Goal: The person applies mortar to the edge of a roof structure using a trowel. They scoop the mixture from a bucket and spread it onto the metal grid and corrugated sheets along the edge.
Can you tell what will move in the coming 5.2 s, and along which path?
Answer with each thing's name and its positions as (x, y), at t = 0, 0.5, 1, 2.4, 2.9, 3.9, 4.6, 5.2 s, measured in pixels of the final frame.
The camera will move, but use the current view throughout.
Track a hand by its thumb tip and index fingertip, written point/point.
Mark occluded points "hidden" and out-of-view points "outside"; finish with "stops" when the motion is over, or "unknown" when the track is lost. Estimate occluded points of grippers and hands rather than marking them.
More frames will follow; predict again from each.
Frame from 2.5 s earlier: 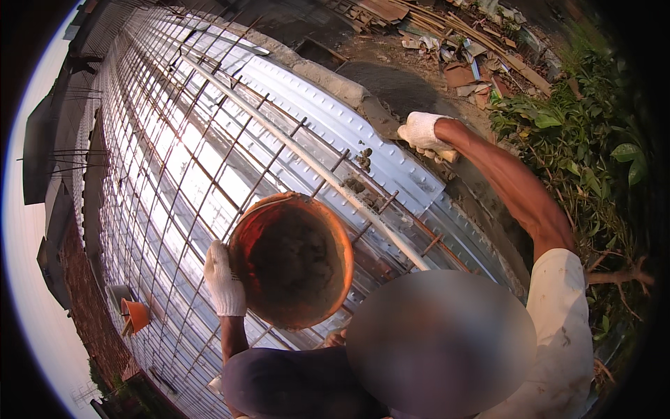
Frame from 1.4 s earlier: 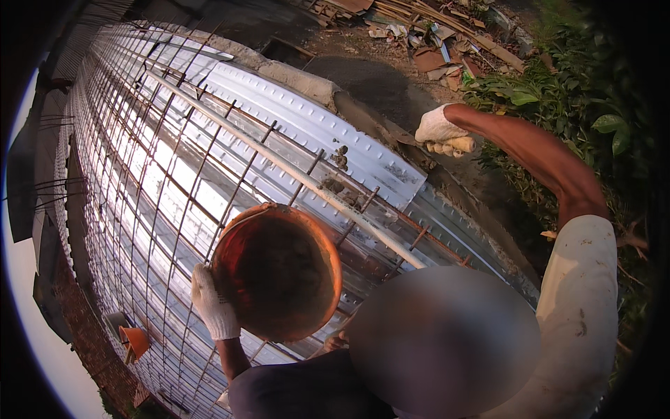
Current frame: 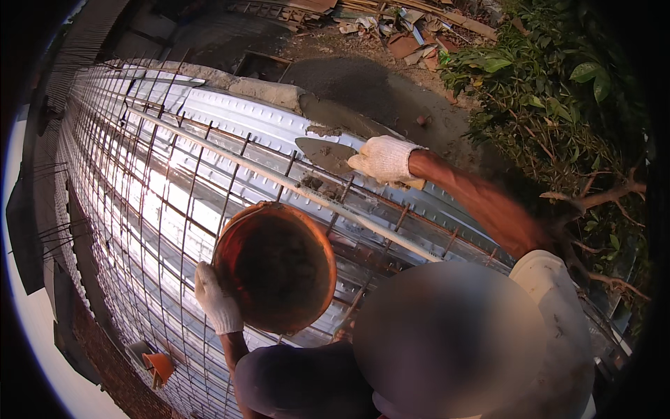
orange mortar bucket: (274, 268) (290, 266) (294, 271) (283, 262) (298, 268) (211, 315) outside outside
pointed steel trowel: (333, 156) (330, 264) (325, 242) (307, 284) (323, 264) (499, 383) outside outside
left hand: (205, 261)/(221, 275) (218, 253)/(232, 260) (232, 269)/(237, 264) (216, 257)/(225, 263) (238, 272)/(238, 269) (167, 336)/(162, 314) outside outside
right hand: (362, 162)/(379, 174) (378, 279)/(382, 272) (355, 258)/(353, 245) (344, 304)/(338, 299) (376, 276)/(377, 267) (501, 412)/(501, 404) outside outside

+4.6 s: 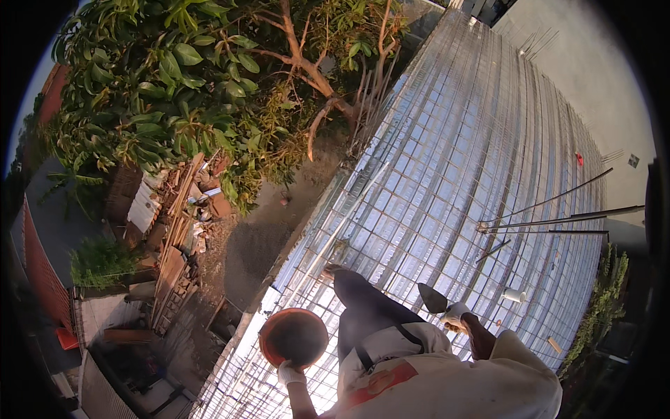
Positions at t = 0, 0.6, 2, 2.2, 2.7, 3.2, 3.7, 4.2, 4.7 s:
orange mortar bucket: (293, 338) (309, 300) (418, 148) (423, 146) (462, 154) (470, 148) (450, 129) (414, 127) (404, 125)
pointed steel trowel: (433, 300) (485, 262) (523, 164) (526, 159) (501, 82) (475, 59) (453, 58) (414, 89) (400, 108)
left hand: (287, 360)/(288, 357) (297, 319)/(296, 320) (411, 162)/(412, 162) (425, 160)/(423, 161) (478, 167)/(473, 167) (491, 157)/(486, 160) (471, 134)/(466, 135) (422, 131)/(421, 136) (401, 130)/(407, 137)
right hand: (442, 319)/(445, 320) (482, 284)/(484, 285) (528, 178)/(530, 180) (533, 171)/(536, 172) (511, 93)/(513, 93) (489, 63)/(491, 62) (461, 56)/(466, 56) (425, 83)/(425, 82) (406, 99)/(404, 97)

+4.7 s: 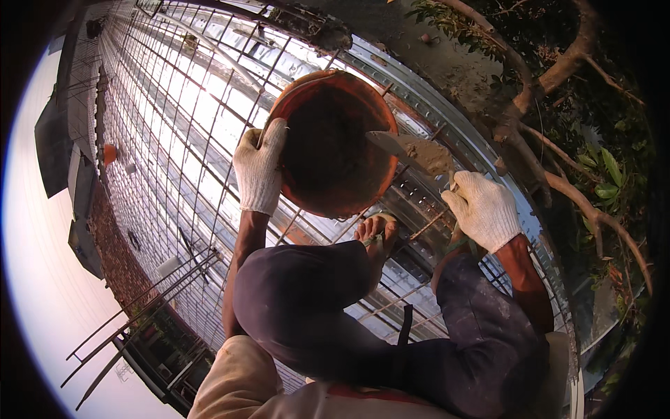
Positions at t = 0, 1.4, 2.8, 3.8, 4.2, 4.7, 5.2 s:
orange mortar bucket: (332, 144) (329, 147) (334, 143) (345, 145) (353, 153) (354, 146) (350, 146)
pointed steel trowel: (417, 155) (474, 163) (536, 188) (451, 163) (383, 113) (364, 176) (366, 163)
left hand: (280, 121)/(277, 142) (272, 116)/(277, 122) (272, 103)/(279, 120) (292, 99)/(291, 116) (325, 106)/(313, 124) (315, 103)/(309, 121) (306, 105)/(303, 127)
right hand: (449, 194)/(461, 189) (500, 209)/(503, 197) (537, 230)/(540, 224) (475, 209)/(481, 203) (426, 149)/(428, 142) (389, 192)/(391, 183) (404, 177)/(401, 167)

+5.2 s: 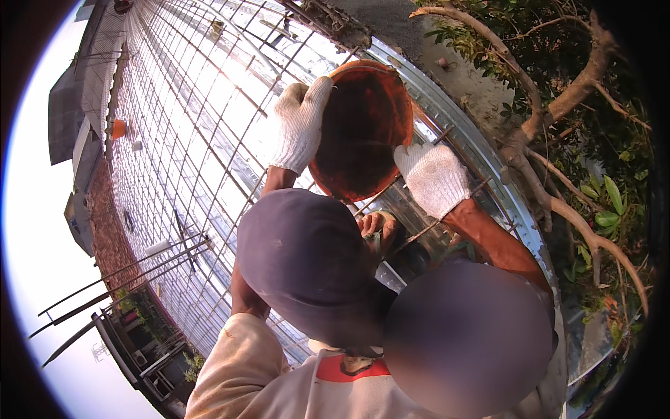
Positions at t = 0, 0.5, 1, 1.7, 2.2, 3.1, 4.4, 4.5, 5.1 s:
pointed steel trowel: (375, 153) (373, 170) (364, 169) (488, 141) (477, 132) (507, 185) (365, 176) (366, 175) (453, 115)
left hand: (325, 82)/(318, 107) (329, 89)/(324, 109) (304, 91)/(304, 112) (299, 89)/(301, 110) (300, 86)/(303, 106) (300, 87)/(302, 109) (329, 97)/(325, 113) (333, 92)/(329, 109) (304, 94)/(304, 114)
right hand: (411, 172)/(409, 161) (401, 173)/(410, 167) (404, 204)/(404, 192) (488, 173)/(495, 166) (476, 182)/(481, 173) (516, 230)/(523, 213) (396, 187)/(398, 179) (396, 193)/(397, 183) (481, 168)/(480, 154)

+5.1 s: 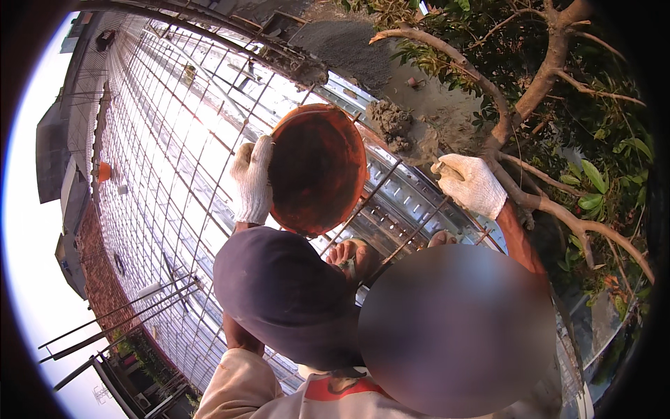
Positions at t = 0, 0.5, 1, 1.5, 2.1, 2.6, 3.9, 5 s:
orange mortar bucket: (315, 170) (319, 168) (321, 167) (318, 168) (315, 164) (303, 175) (309, 165) (301, 168)
pointed steel trowel: (406, 136) (415, 123) (419, 136) (427, 132) (391, 145) (315, 157) (311, 201) (383, 104)
left hand: (264, 137)/(266, 155) (267, 137)/(270, 153) (263, 136)/(267, 154) (266, 133)/(268, 153) (271, 130)/(274, 147) (263, 161)/(264, 172) (262, 150)/(265, 159) (252, 147)/(257, 165)
right hand: (440, 182)/(438, 168) (423, 158)/(424, 155) (431, 174)/(433, 169) (445, 168)/(445, 165) (430, 187)/(433, 176) (345, 175)/(351, 167) (340, 222)/(345, 212) (378, 140)/(381, 139)

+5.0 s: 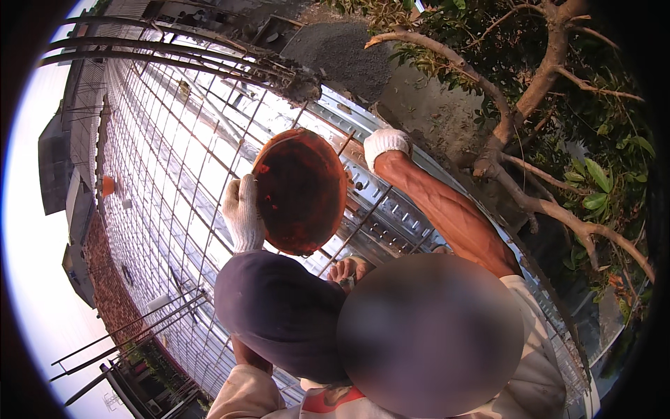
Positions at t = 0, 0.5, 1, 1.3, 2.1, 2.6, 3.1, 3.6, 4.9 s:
pointed steel trowel: (383, 115) (402, 122) (388, 129) (384, 125) (343, 182) (319, 215) (400, 91) (372, 116) (385, 102)
left hand: (249, 173)/(256, 190) (247, 173)/(254, 188) (255, 170)/(263, 185) (257, 168)/(262, 184) (265, 172)/(268, 180) (257, 163)/(261, 179) (254, 162)/(261, 180) (254, 164)/(261, 180) (253, 173)/(259, 189)
right hand: (379, 153)/(383, 151) (415, 161)/(417, 157) (401, 154)/(403, 152) (416, 170)/(421, 160) (338, 225)/(344, 215) (365, 228)/(366, 219) (425, 123)/(425, 112) (379, 144)/(381, 143) (403, 97)/(416, 115)

